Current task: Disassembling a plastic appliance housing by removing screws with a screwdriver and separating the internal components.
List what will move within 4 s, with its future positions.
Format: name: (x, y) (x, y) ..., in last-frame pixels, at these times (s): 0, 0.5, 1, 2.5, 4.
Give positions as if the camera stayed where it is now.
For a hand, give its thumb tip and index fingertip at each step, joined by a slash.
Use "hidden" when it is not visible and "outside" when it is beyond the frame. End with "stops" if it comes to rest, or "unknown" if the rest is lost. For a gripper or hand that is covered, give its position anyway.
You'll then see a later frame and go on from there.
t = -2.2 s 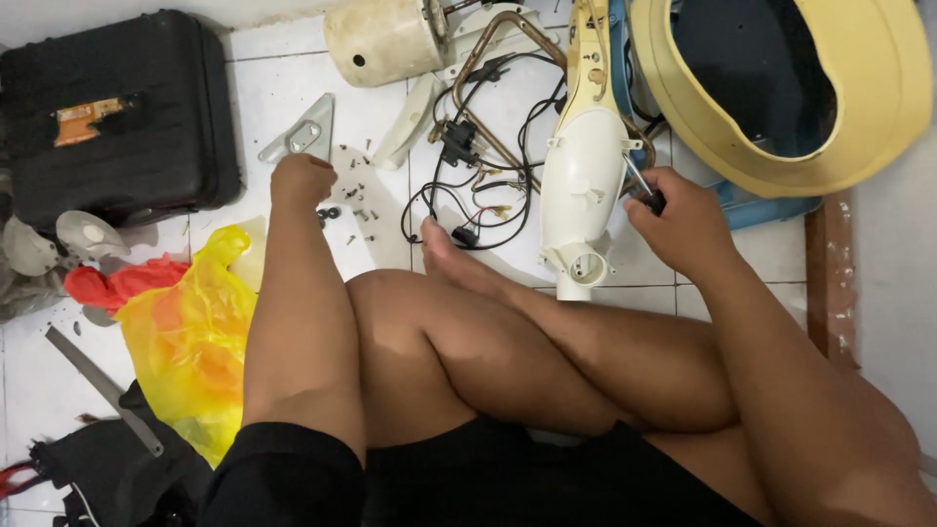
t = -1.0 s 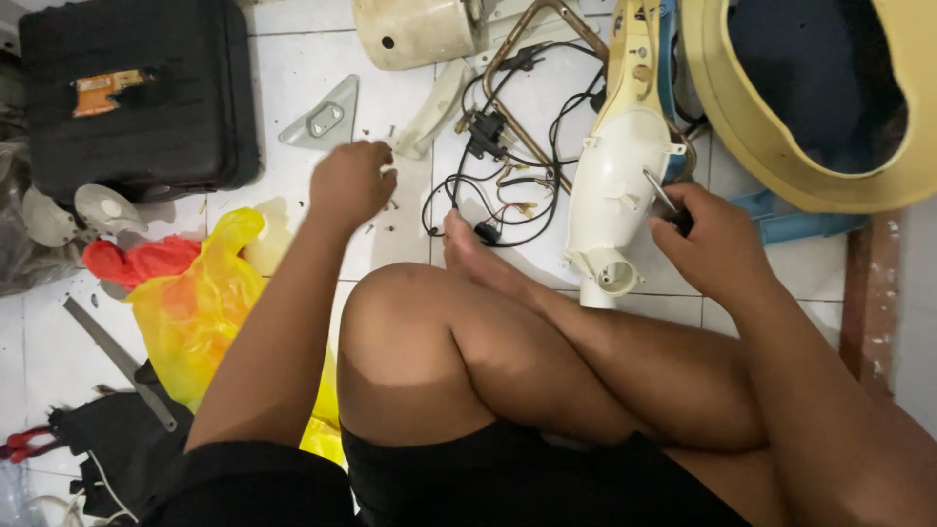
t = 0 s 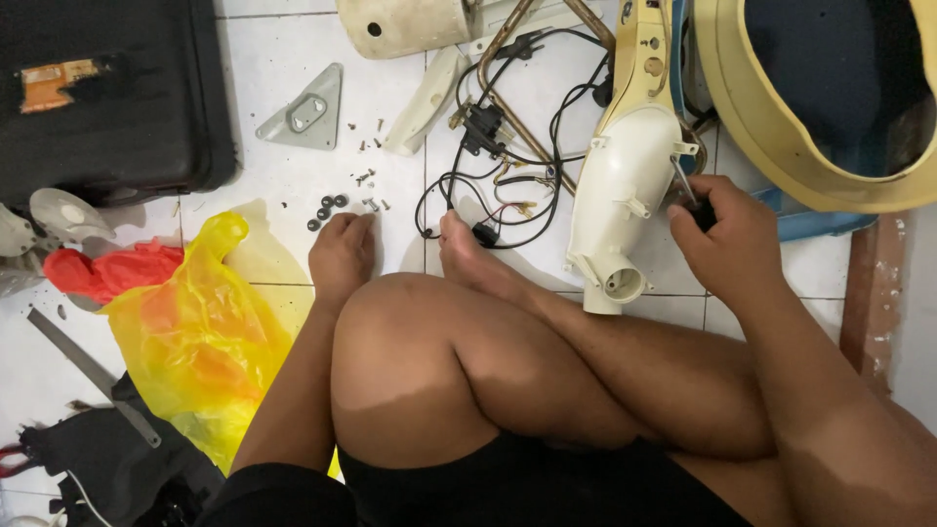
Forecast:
black-handled screwdriver: (695, 203) (698, 196) (696, 190) (698, 168) (684, 192)
small metal screw: hidden hidden hidden (591, 134) (603, 174)
left hand: (369, 234)/(371, 218) (370, 212)/(370, 209) (375, 221)/(375, 214) (583, 152)/(577, 84) (597, 190)/(625, 154)
right hand: (679, 214)/(687, 189) (680, 199)/(687, 182) (676, 200)/(684, 177) (708, 186)/(738, 153) (716, 196)/(728, 171)

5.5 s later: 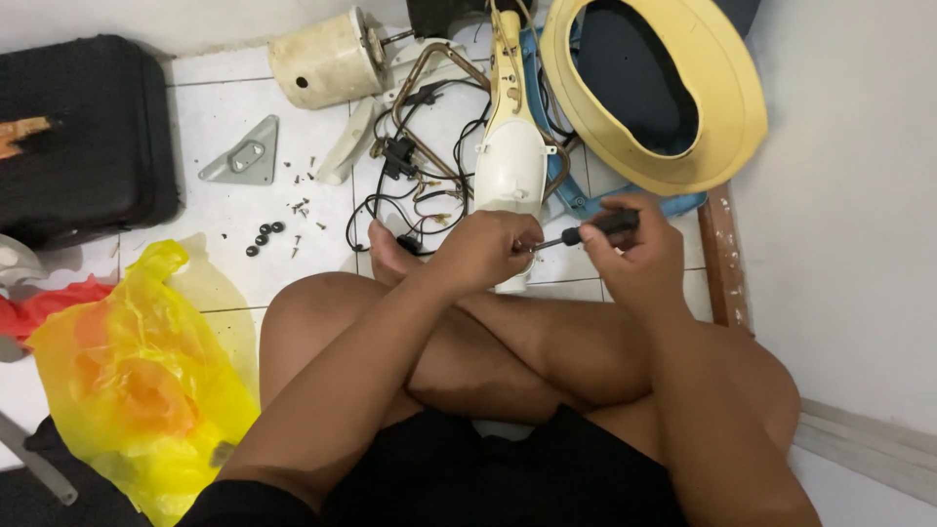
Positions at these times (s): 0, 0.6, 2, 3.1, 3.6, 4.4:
black-handled screwdriver: (577, 234) (558, 255) (545, 258) (544, 265) (542, 269) (541, 261)
left hand: (526, 260)/(535, 242) (513, 263)/(530, 251) (494, 278)/(513, 246) (500, 275)/(517, 269) stops
right hand: (584, 231)/(607, 205) (542, 259)/(554, 241) (539, 262)/(552, 246) (537, 271)/(548, 259) (534, 277)/(544, 264) (532, 269)/(548, 249)

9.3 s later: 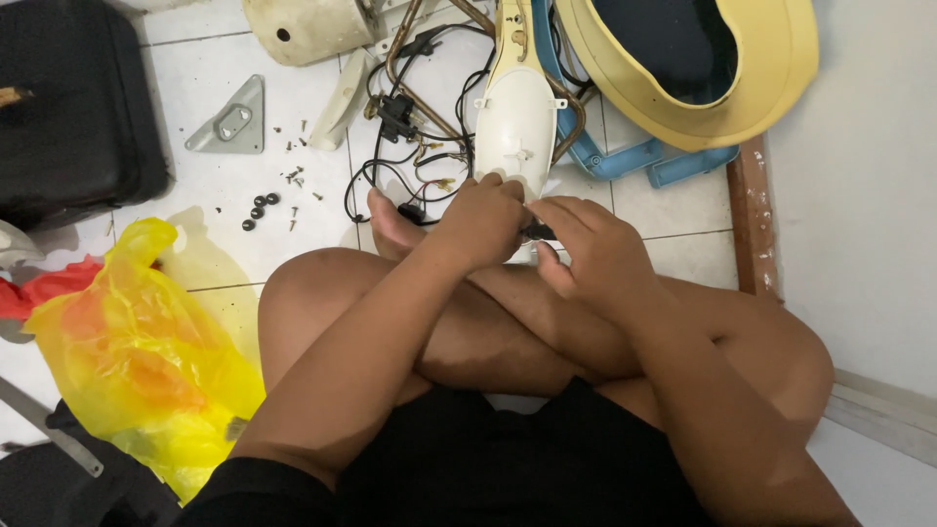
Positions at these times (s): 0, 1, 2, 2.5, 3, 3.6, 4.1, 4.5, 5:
left hand: (514, 237)/(517, 225) (519, 235)/(517, 216) (507, 227)/(522, 218) (487, 217)/(511, 199) (484, 234)/(513, 202) (491, 239)/(516, 206) (493, 243)/(519, 209) (534, 247)/(546, 212) (542, 239)/(558, 194)
right hand: (534, 242)/(533, 207) (525, 236)/(525, 201) (525, 228)/(537, 202) (524, 233)/(550, 210) (538, 231)/(568, 218) (531, 222)/(562, 218) (525, 226)/(570, 230) (535, 218)/(555, 208) (526, 223)/(547, 196)

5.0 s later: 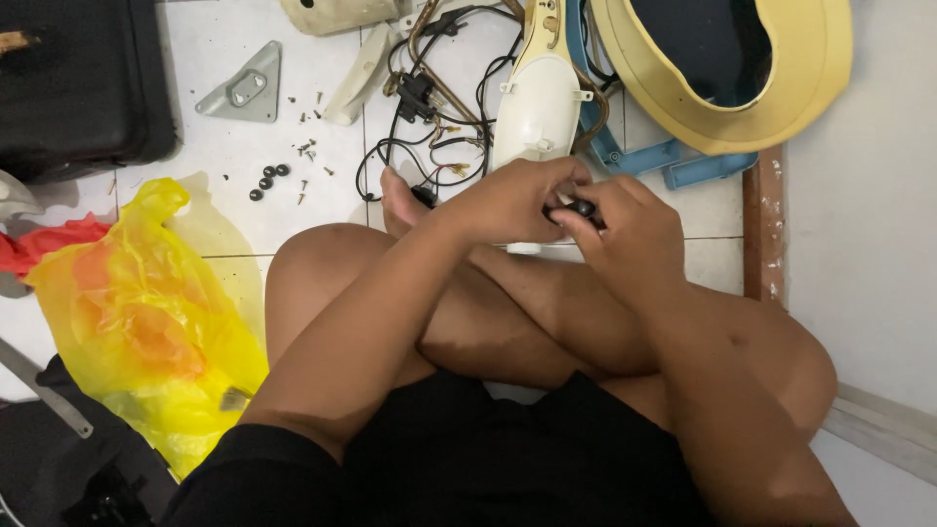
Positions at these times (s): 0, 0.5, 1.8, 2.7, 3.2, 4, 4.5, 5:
black-handled screwdriver: (571, 211) (563, 210) (556, 214) (550, 216) (553, 217) stops
left hand: (565, 235)/(584, 190) (566, 238)/(576, 199) (530, 215)/(496, 184) (524, 186)/(483, 147) (528, 184)/(485, 140) stops
right hand: (553, 217)/(576, 191) (561, 213)/(571, 194) (566, 219)/(561, 189) (553, 225)/(552, 184) (555, 227)/(559, 187) (549, 217)/(566, 171) (552, 219)/(561, 183) (556, 214)/(553, 178)

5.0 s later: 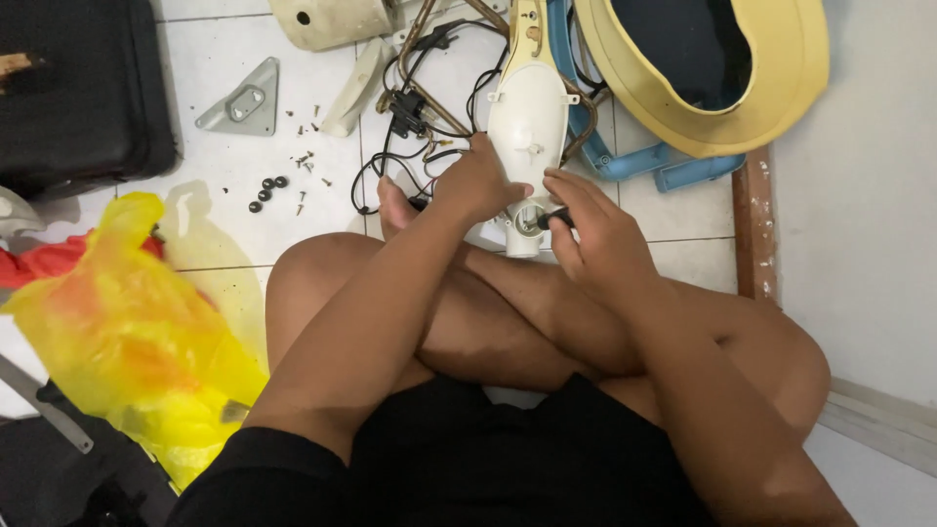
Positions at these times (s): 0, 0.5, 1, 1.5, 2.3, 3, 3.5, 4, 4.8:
right hand: (549, 216)/(546, 181) (551, 222)/(550, 191) (528, 232)/(532, 194) (542, 216)/(561, 191) (543, 216)/(569, 199) (560, 220)/(549, 178) (560, 219)/(549, 178) (529, 224)/(549, 195) (529, 214)/(557, 183)

